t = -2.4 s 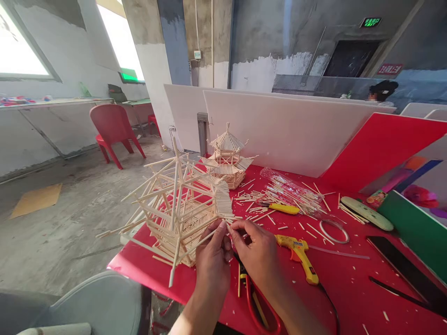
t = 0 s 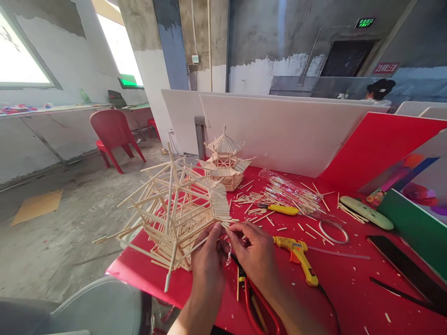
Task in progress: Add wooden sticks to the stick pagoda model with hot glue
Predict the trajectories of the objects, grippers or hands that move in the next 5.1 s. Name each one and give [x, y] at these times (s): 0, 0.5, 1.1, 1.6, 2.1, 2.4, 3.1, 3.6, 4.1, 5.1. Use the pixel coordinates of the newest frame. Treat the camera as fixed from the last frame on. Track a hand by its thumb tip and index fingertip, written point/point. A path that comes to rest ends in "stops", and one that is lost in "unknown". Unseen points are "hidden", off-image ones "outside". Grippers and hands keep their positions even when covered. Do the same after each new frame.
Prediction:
right hand: [231, 230]/[228, 232] [231, 231]/[228, 233] [231, 231]/[228, 233] [229, 234]/[227, 234] [229, 234]/[227, 235] [229, 234]/[226, 235] [230, 233]/[227, 232] [231, 233]/[227, 233] [235, 235]/[232, 235] [303, 261]/[301, 257]

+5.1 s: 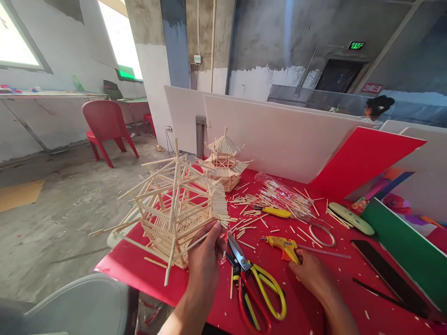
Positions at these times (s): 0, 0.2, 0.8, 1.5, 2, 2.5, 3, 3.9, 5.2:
yellow hot glue gun: [288, 248] [281, 240] [255, 211] stops

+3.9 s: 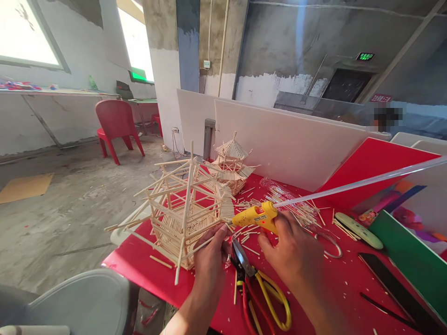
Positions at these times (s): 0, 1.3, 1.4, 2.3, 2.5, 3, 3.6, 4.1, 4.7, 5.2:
yellow hot glue gun: [263, 216] [264, 217] [263, 216] [266, 218] [266, 218] [268, 218] [270, 219] [272, 221] [273, 221] [268, 218]
right hand: [268, 228]/[271, 218] [269, 227]/[271, 217] [268, 227]/[271, 217] [270, 229]/[273, 217] [270, 230]/[274, 217] [272, 228]/[276, 217] [273, 229]/[278, 219] [274, 231]/[280, 220] [276, 232]/[282, 221] [271, 229]/[276, 219]

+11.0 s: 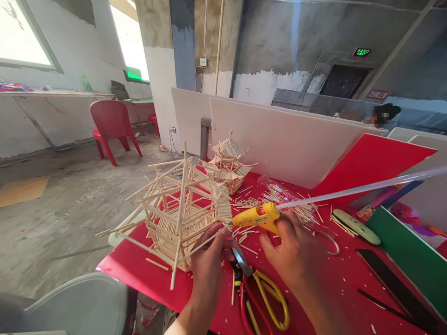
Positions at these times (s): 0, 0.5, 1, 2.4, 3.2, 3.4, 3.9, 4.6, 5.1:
yellow hot glue gun: [264, 217] [262, 216] [265, 219] [286, 227] [308, 265] [311, 268] stops
short wooden stick: [227, 227] [226, 227] [227, 227] [232, 235] [227, 258] [224, 261] [219, 266] [222, 262] [229, 266]
left hand: [229, 228]/[222, 224] [228, 228]/[222, 226] [227, 228]/[222, 226] [239, 239]/[234, 242] [233, 266]/[231, 267] [231, 271]/[227, 269] [225, 273]/[220, 272] [229, 271]/[225, 271] [236, 274]/[231, 273]
right hand: [270, 227]/[272, 220] [270, 227]/[271, 220] [272, 228]/[272, 222] [276, 242]/[287, 242] [293, 274]/[298, 262] [256, 283]/[252, 274] [249, 282]/[245, 276] [240, 275]/[235, 276] [237, 277]/[234, 274]

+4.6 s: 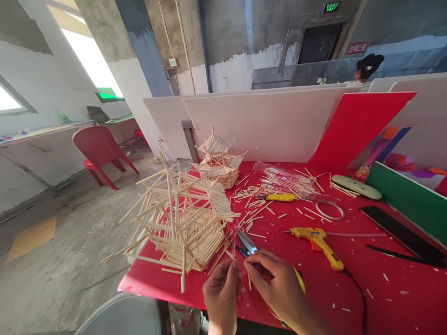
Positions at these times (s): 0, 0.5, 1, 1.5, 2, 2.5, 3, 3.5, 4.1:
short wooden stick: [230, 256] [236, 258] [235, 250] [235, 247] [232, 241] [227, 232] [226, 231] [218, 233] [227, 237]
left hand: [238, 263]/[236, 263] [243, 264]/[241, 264] [243, 255]/[241, 257] [243, 253]/[240, 254] [239, 246]/[239, 250] [233, 237]/[232, 240] [232, 235]/[231, 237] [223, 237]/[221, 238] [234, 240]/[235, 243]
right hand: [249, 264]/[245, 265] [245, 266]/[244, 264] [254, 263]/[251, 260] [251, 260]/[248, 258] [252, 258]/[248, 256] [249, 229]/[248, 215] [235, 220]/[233, 209] [229, 226]/[225, 217] [235, 234]/[234, 242]

